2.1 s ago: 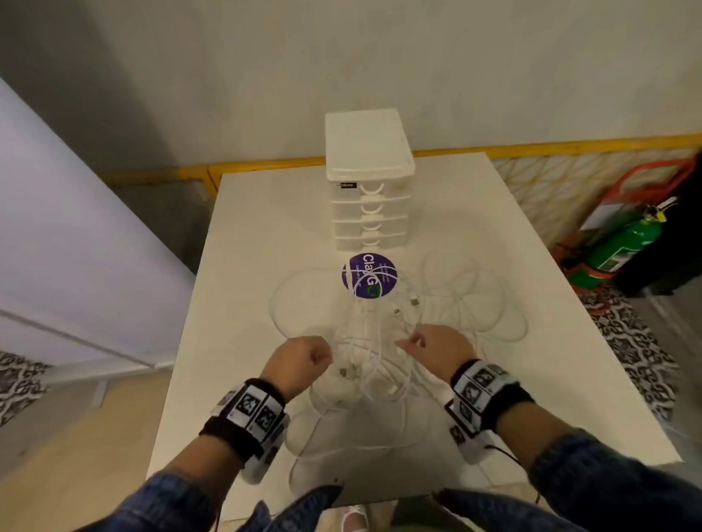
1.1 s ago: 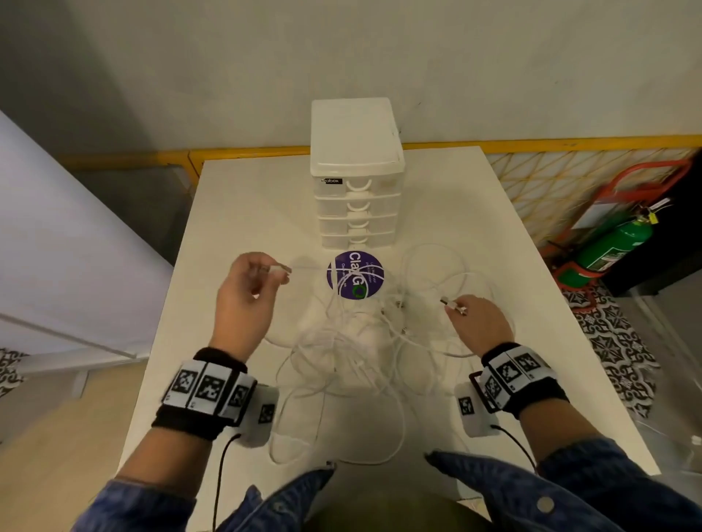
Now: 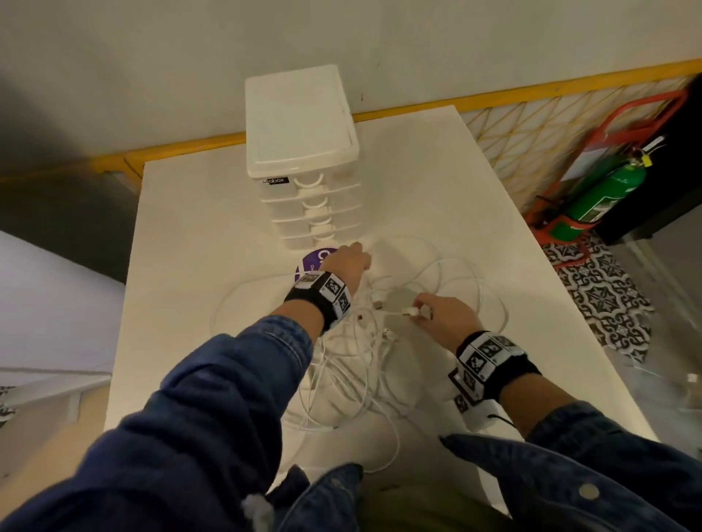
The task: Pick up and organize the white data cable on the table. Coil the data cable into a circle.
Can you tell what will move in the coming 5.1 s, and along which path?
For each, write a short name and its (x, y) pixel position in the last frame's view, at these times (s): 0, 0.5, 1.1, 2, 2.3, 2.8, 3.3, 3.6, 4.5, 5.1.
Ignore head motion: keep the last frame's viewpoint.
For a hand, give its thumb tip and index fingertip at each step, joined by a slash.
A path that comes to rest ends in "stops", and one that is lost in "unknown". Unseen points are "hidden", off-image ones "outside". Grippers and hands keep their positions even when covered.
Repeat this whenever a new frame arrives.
bunch of white data cables: (360, 346) (351, 353) (349, 354) (330, 370) (321, 370) (327, 363) (324, 361) (326, 367) (346, 367) (318, 348)
left hand: (348, 275)/(363, 267) (339, 265)/(338, 264) (302, 207)/(311, 197) (275, 201)/(281, 179) (288, 214)/(300, 216) (306, 219)/(327, 227) (290, 204)/(289, 180) (292, 211)/(306, 195) (314, 237)/(324, 280) (221, 169)/(195, 219)
right hand: (412, 314)/(417, 311) (395, 323)/(413, 319) (408, 334)/(405, 328) (334, 201)/(316, 203) (308, 215)/(302, 231) (311, 225)/(304, 240) (299, 245)/(285, 264) (302, 245)/(294, 274) (310, 261)/(301, 271) (342, 329)/(339, 307)

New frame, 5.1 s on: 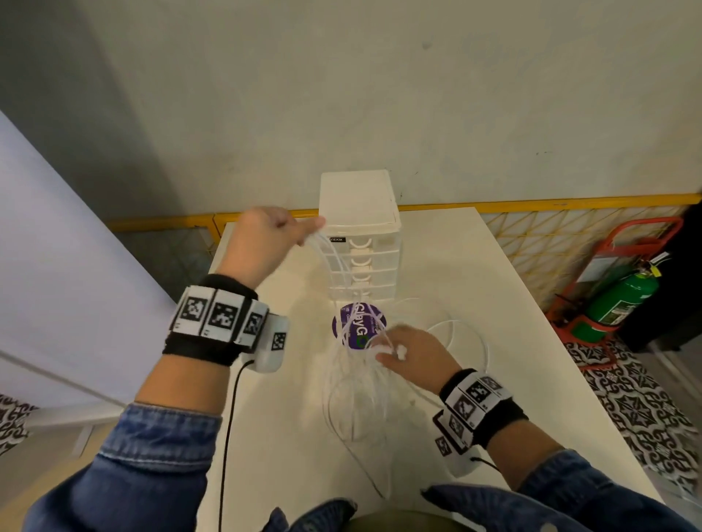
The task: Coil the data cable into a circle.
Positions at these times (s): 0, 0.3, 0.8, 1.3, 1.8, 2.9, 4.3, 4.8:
bunch of white data cables: (360, 356) (367, 342) (377, 336) (389, 329) (366, 344) (377, 310) (383, 315) (365, 326)
left hand: (325, 217)/(302, 244) (273, 173)/(263, 209) (342, 213)/(327, 244) (359, 239)/(361, 284) (251, 192)/(269, 200) (284, 182)/(299, 216) (370, 258)/(355, 297) (271, 199)/(305, 211)
right hand: (376, 355)/(374, 339) (412, 348)/(422, 353) (381, 261)/(370, 269) (382, 247)/(379, 254) (354, 324)/(342, 325) (397, 323)/(402, 307) (407, 276)/(397, 267) (366, 351)/(375, 351)

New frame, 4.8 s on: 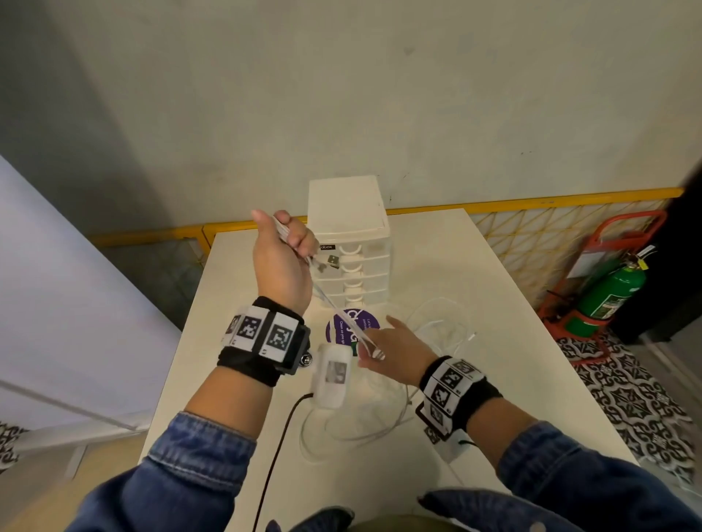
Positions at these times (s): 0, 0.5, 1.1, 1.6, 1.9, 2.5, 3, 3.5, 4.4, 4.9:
bunch of white data cables: (356, 335) (373, 338) (352, 312) (355, 331) (353, 317) (346, 295) (310, 298) (359, 323) (362, 330) (335, 297)
left hand: (256, 211)/(290, 222) (370, 299)/(350, 331) (259, 234)/(253, 255) (326, 259)/(306, 283) (342, 241)/(323, 269) (320, 231)/(328, 274) (266, 215)/(274, 203) (365, 287)/(362, 329) (367, 294)/(356, 315) (296, 234)/(289, 262)
right hand: (359, 359)/(368, 358) (369, 303)/(367, 296) (436, 300)/(434, 309) (428, 306)/(442, 266) (352, 311)/(345, 305) (384, 286)/(372, 286) (341, 349)/(347, 358) (367, 299)/(359, 288) (360, 309)/(348, 273) (402, 318)/(396, 292)

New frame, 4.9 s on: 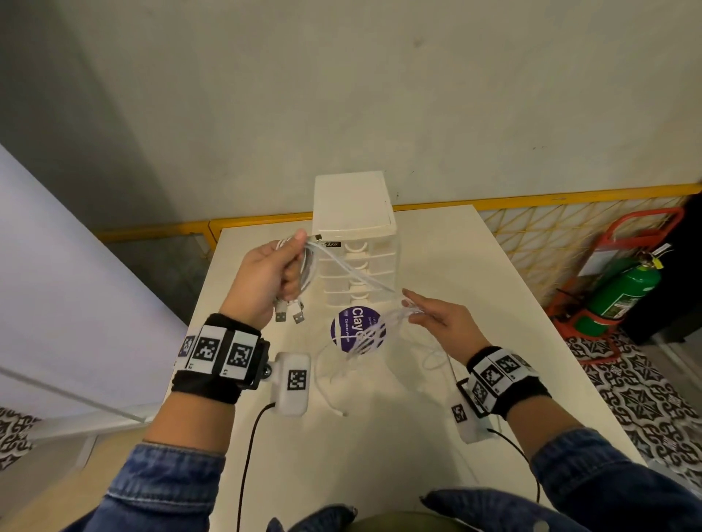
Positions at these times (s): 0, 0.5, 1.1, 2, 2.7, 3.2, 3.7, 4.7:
bunch of white data cables: (340, 296) (340, 314) (357, 314) (330, 317) (379, 337) (382, 333) (348, 297) (373, 329)
left hand: (300, 233)/(293, 261) (301, 231)/(290, 264) (329, 253)/(323, 293) (282, 218)/(302, 232) (373, 266)/(388, 295) (381, 282)/(378, 310) (304, 219)/(325, 249) (378, 290)/(369, 314)
right hand: (408, 318)/(402, 291) (410, 331)/(423, 274) (421, 240)/(409, 253) (345, 339)/(327, 331) (381, 276)/(384, 288) (390, 284)/(380, 252) (376, 322)/(365, 328) (366, 307)/(375, 294)

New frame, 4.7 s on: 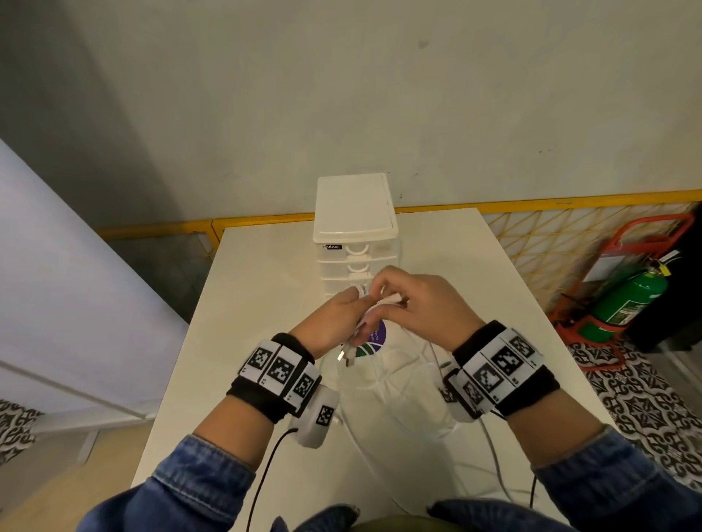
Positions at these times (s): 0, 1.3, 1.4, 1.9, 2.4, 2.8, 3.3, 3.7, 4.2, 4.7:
bunch of white data cables: (371, 335) (340, 321) (339, 321) (343, 338) (342, 340) (355, 346) (355, 344) (360, 326) (287, 296) (358, 330)
left hand: (378, 295)/(367, 319) (314, 250)/(294, 279) (302, 248)/(285, 276) (259, 245)/(253, 264) (287, 266)/(277, 290) (359, 302)/(335, 324) (362, 294)/(342, 329) (336, 264)/(349, 303) (247, 240)/(267, 253) (377, 337)/(350, 345)
right hand: (364, 312)/(373, 299) (404, 350)/(397, 346) (420, 341)/(411, 341) (421, 346)/(418, 336) (419, 340)/(422, 345) (421, 323)/(432, 333) (363, 332)/(359, 323) (362, 299)/(358, 302) (351, 376)/(348, 375) (378, 321)/(374, 315)

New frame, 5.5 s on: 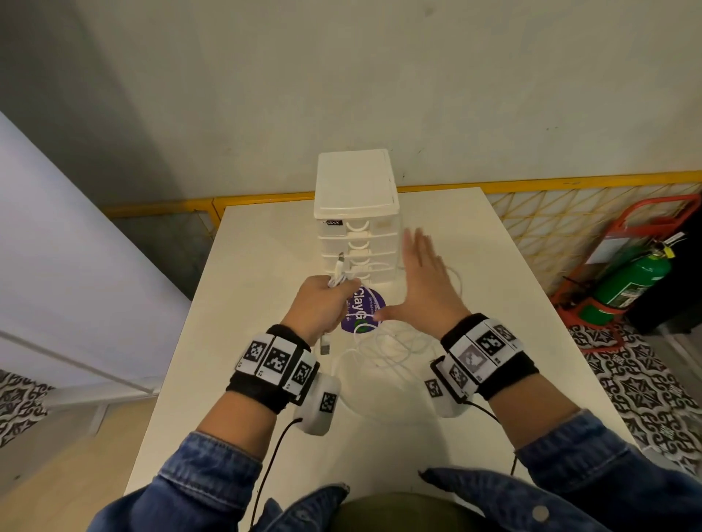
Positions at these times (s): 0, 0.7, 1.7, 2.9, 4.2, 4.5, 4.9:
bunch of white data cables: (351, 307) (320, 265) (346, 303) (322, 292) (268, 243) (320, 277) (342, 292)
left hand: (358, 281)/(343, 300) (277, 201)/(286, 223) (371, 307)/(355, 304) (325, 273)/(315, 280) (253, 201)/(268, 215) (346, 267)/(339, 286) (359, 296)/(341, 315)
right hand: (371, 312)/(410, 230) (362, 330)/(356, 334) (366, 307)/(371, 296) (430, 281)/(453, 269) (344, 328)/(327, 314) (346, 299)/(338, 299) (397, 282)/(404, 280)

